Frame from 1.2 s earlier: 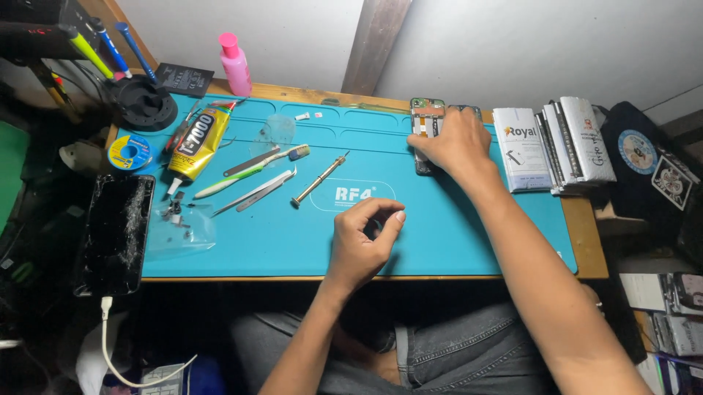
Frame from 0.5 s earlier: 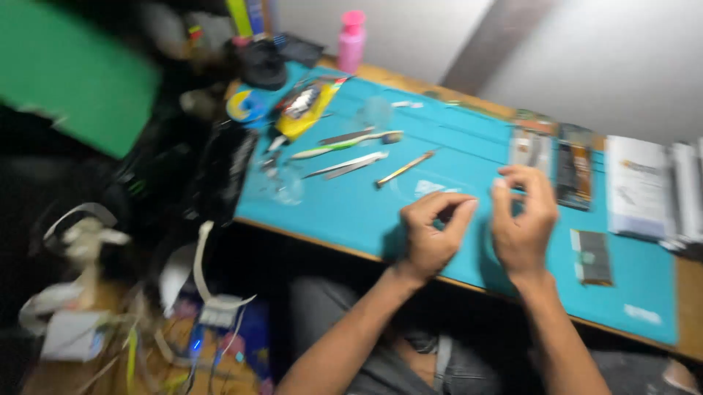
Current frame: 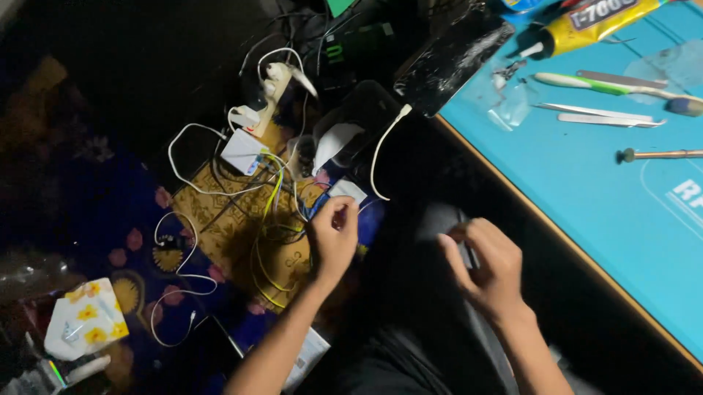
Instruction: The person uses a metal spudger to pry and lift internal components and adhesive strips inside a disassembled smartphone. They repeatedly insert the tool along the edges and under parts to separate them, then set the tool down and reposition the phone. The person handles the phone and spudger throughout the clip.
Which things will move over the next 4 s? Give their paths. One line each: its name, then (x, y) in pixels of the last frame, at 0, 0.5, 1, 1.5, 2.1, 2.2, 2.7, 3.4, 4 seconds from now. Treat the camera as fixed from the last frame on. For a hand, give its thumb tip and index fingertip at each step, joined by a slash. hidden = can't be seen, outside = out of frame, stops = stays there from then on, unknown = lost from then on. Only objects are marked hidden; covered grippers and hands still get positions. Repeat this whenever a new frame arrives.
silver phone battery with yellow edge and green sticker: outside outside outside outside outside outside outside (570, 295) (384, 225)
small blue charging board with wires: (316, 205) (326, 191) hidden hidden hidden hidden hidden (347, 199) (330, 193)
left hand: (355, 208)/(358, 205) (323, 191)/(323, 186) (326, 190)/(327, 185) (326, 186)/(327, 182) (344, 215)/(340, 210) (390, 225)/(387, 225) outside (359, 220)/(357, 211) (332, 205)/(326, 202)
right hand: (445, 236)/(452, 246) (368, 232)/(360, 198) (361, 232)/(357, 192) (356, 235)/(356, 193) outside outside outside (590, 296)/(592, 280) (380, 215)/(381, 209)

